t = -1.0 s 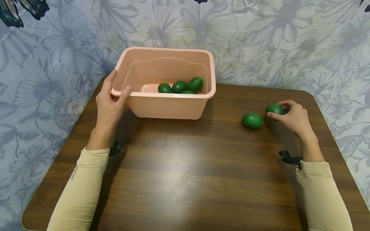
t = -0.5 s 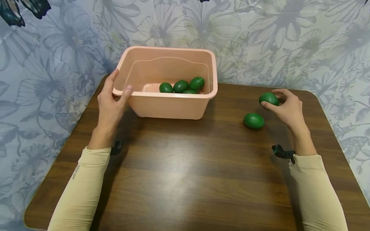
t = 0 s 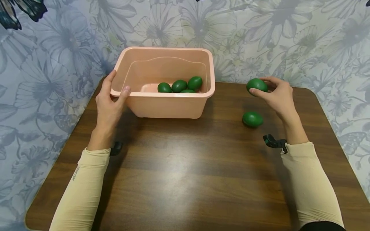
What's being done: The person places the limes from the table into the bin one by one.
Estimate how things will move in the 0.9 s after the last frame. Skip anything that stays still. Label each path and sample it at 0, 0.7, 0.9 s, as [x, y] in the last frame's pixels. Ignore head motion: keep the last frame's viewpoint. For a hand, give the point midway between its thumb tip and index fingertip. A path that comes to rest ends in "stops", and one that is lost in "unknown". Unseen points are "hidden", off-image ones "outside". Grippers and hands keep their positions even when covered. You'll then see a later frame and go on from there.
green lime: [257, 87] [241, 70] [234, 65]
right hand: [249, 85] [235, 68] [227, 64]

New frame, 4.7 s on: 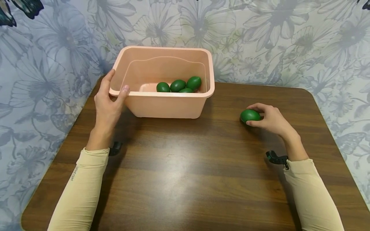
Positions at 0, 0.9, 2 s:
green lime: [250, 117] [240, 93] [221, 65]
right hand: [241, 116] [232, 92] [215, 64]

